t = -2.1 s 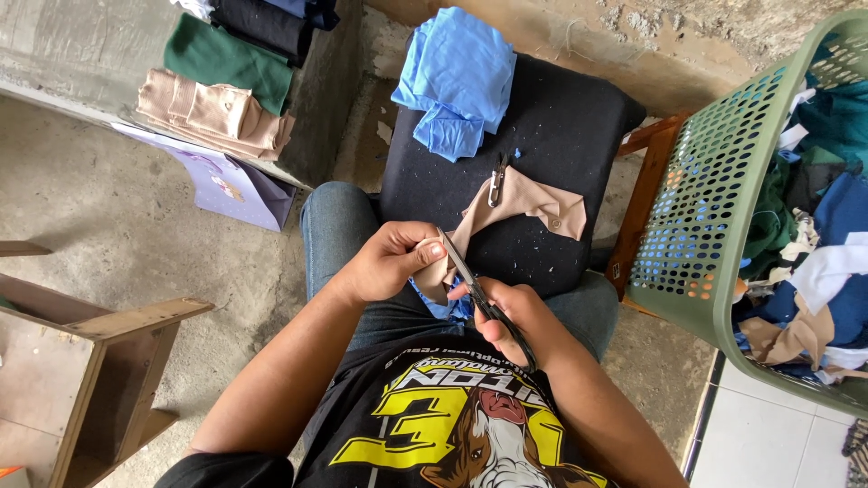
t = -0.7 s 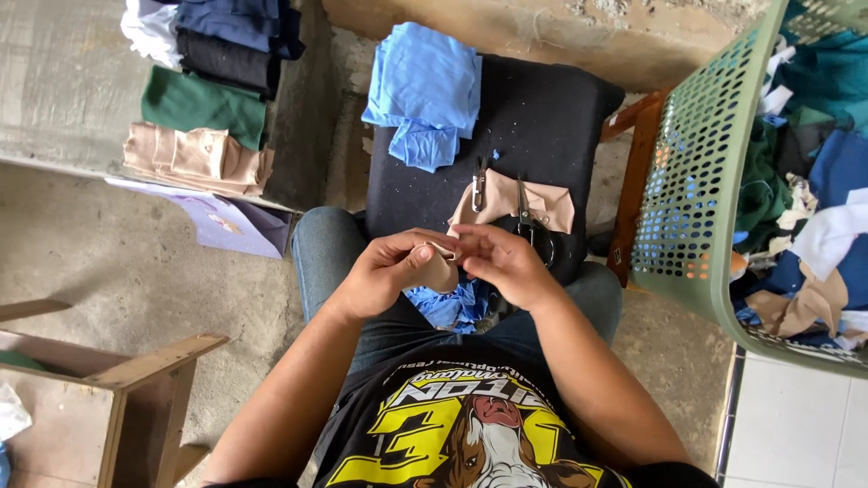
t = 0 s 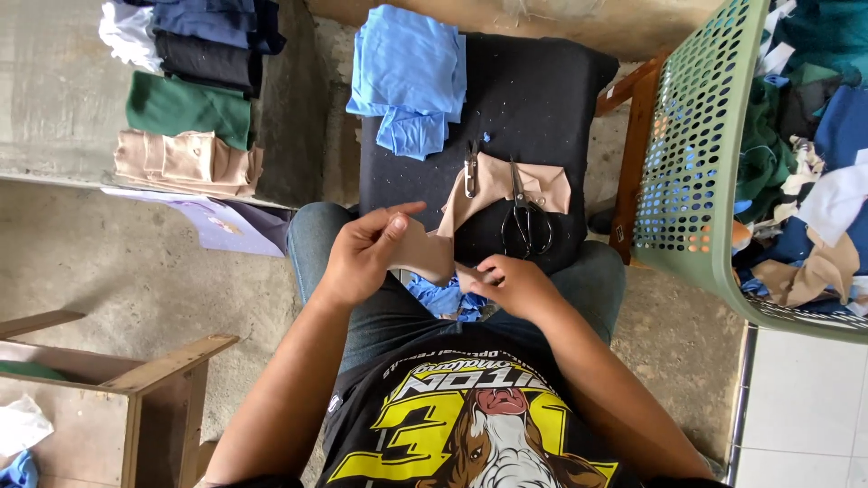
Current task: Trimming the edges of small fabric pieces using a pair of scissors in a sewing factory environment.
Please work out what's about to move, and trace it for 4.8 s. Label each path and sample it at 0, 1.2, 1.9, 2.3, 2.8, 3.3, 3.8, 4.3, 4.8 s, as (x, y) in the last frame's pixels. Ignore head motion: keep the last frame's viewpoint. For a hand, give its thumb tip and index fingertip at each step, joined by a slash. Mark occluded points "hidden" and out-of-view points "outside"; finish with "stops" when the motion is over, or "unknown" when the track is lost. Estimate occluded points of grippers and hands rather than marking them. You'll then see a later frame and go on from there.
beige fabric piece with small holes: (429, 255) (419, 284) (439, 254) (453, 255) (461, 241) (451, 223) (453, 226) (456, 226) (460, 230)
left hand: (408, 216)/(424, 218) (408, 257)/(438, 256) (355, 194)/(370, 190) (369, 239)/(361, 208) (340, 202)/(351, 184) (342, 217)/(337, 182) (362, 225)/(336, 185) (382, 200)/(379, 206) (366, 214)/(361, 198)
right hand: (472, 285)/(481, 270) (442, 287)/(442, 278) (517, 281)/(524, 263) (526, 272)/(530, 219) (550, 230)/(557, 203) (542, 210)/(542, 184) (513, 224)/(540, 182) (529, 242)/(527, 236) (559, 220)/(557, 209)

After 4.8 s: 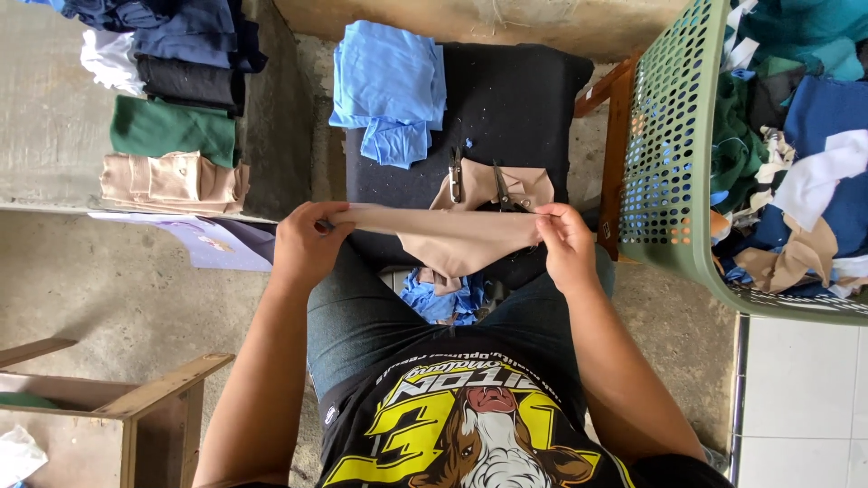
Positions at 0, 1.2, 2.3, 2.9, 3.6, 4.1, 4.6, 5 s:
beige fabric piece with small holes: (445, 233) (444, 242) (453, 234) (446, 227) (415, 242) (403, 206) (412, 253) (417, 256)
left hand: (351, 222)/(345, 207) (359, 228)/(361, 222) (422, 215)/(426, 191) (392, 232)/(391, 217) (416, 259)/(414, 246) (342, 223)/(330, 200) (366, 280)/(369, 267) (371, 287)/(366, 283)
right hand: (541, 218)/(538, 208) (512, 258)/(518, 231) (494, 231)/(499, 223) (517, 209)/(516, 181) (441, 265)/(451, 181) (471, 224)/(474, 204) (507, 223)/(500, 215) (522, 207)/(524, 198)

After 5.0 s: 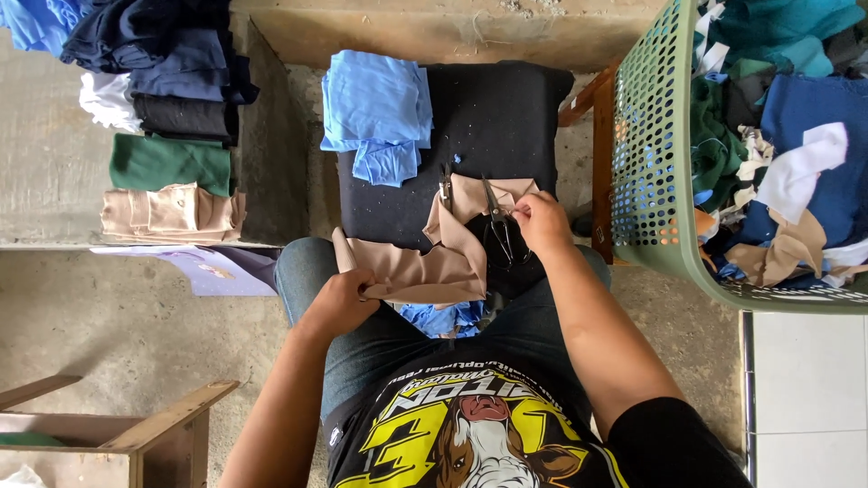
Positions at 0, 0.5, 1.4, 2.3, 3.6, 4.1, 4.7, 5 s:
beige fabric piece with small holes: (414, 271) (413, 275) (421, 272) (412, 254) (431, 235) (427, 241) (434, 244) (439, 242)
left hand: (369, 304)/(365, 300) (377, 302)/(373, 300) (374, 255)/(385, 249) (377, 231)/(388, 245) (350, 228)/(342, 229) (353, 215)/(351, 216) (384, 215)/(378, 213) (414, 231)/(401, 223)
right hand: (515, 217)/(516, 207) (529, 208)/(532, 206) (423, 262)/(426, 251) (434, 254)/(434, 227) (488, 213)/(484, 200) (478, 239)/(480, 229) (465, 242)/(477, 229) (461, 243)/(458, 241)

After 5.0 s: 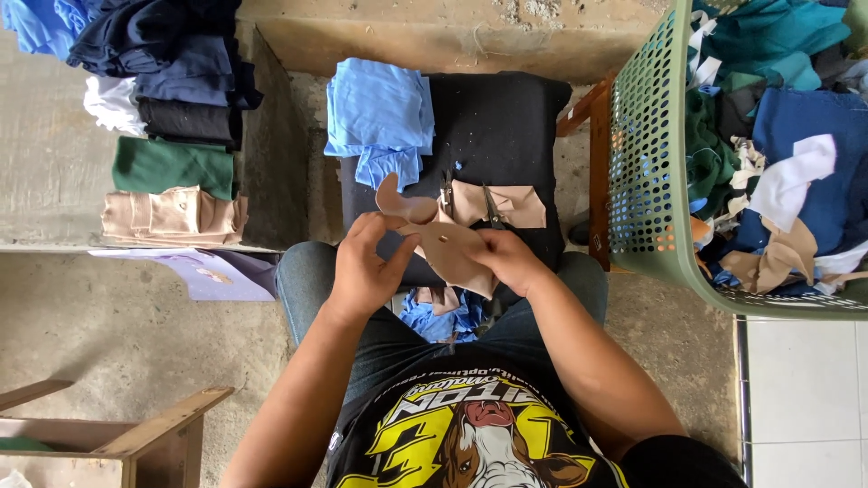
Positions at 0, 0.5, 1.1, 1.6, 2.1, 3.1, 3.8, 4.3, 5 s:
beige fabric piece with small holes: (441, 245) (448, 254) (452, 241) (429, 256) (418, 269) (414, 285) (409, 278) (419, 260) (419, 251)
left hand: (417, 233)/(404, 225) (379, 242)/(377, 227) (396, 244)/(394, 224) (395, 226)/(439, 243) (394, 289)/(408, 264) (379, 285)/(407, 273) (370, 277)/(393, 277) (349, 266)/(370, 242) (346, 235)/(356, 235)
right hand: (461, 247)/(458, 246) (465, 229)/(463, 211) (466, 231)/(458, 219) (415, 293)/(414, 295) (449, 251)/(442, 241) (430, 263)/(426, 255) (431, 262)/(436, 256) (447, 235)/(443, 234) (451, 233)/(455, 219)

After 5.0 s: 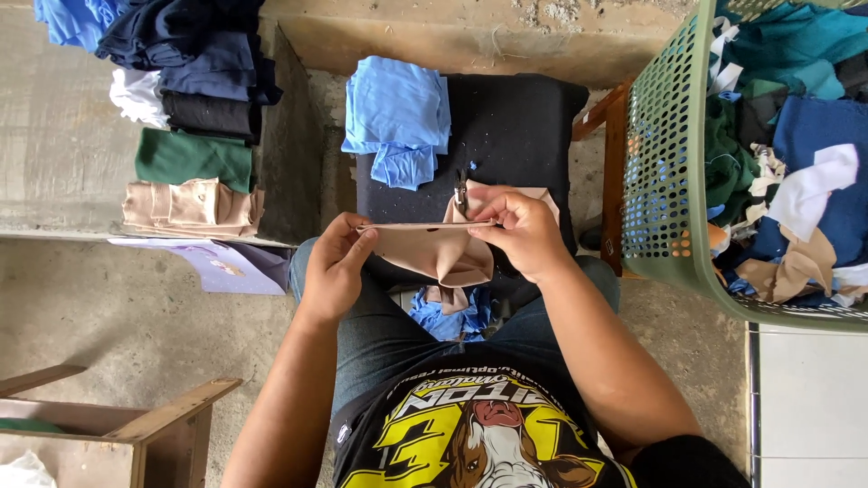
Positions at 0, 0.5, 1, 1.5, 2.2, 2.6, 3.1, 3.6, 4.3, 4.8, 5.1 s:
left hand: (363, 230)/(372, 230) (362, 230)/(363, 217) (392, 248)/(381, 214) (394, 267)/(385, 227) (403, 267)/(391, 220) (393, 250)/(367, 199) (398, 247)/(403, 240) (417, 257)/(418, 250) (413, 256)/(412, 243) (406, 259)/(400, 232) (406, 257)/(397, 235)
right hand: (467, 231)/(472, 217) (479, 208)/(480, 172) (472, 237)/(468, 198) (481, 244)/(479, 193) (497, 226)/(504, 178) (506, 217)/(508, 182) (504, 218)/(506, 184) (498, 218)/(497, 186) (479, 239)/(482, 205) (477, 252)/(474, 222) (482, 246)/(480, 221)

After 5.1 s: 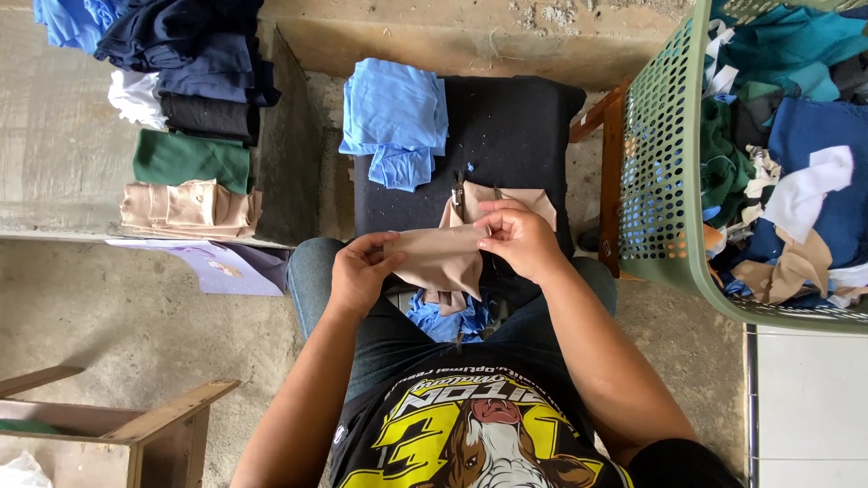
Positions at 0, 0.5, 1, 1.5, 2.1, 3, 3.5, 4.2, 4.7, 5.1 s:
beige fabric piece with small holes: (439, 258) (439, 259) (440, 261) (439, 255) (441, 256) (441, 259) (444, 257) (432, 252) (449, 256) (449, 280)
left hand: (403, 258)/(395, 236) (402, 258)/(397, 240) (400, 253)/(401, 238) (405, 266)/(395, 235) (397, 260)/(395, 247) (399, 252)/(401, 249) (421, 255)/(416, 247) (430, 260)/(436, 244) (448, 272)/(450, 267) (440, 285)/(445, 250)
right hand: (480, 247)/(477, 222) (483, 240)/(477, 227) (481, 240)/(477, 236) (479, 240)/(474, 233) (479, 237)/(475, 233) (475, 240)/(475, 211) (468, 240)/(470, 210) (460, 221)/(458, 243) (461, 242)/(459, 249) (460, 273)/(448, 274)

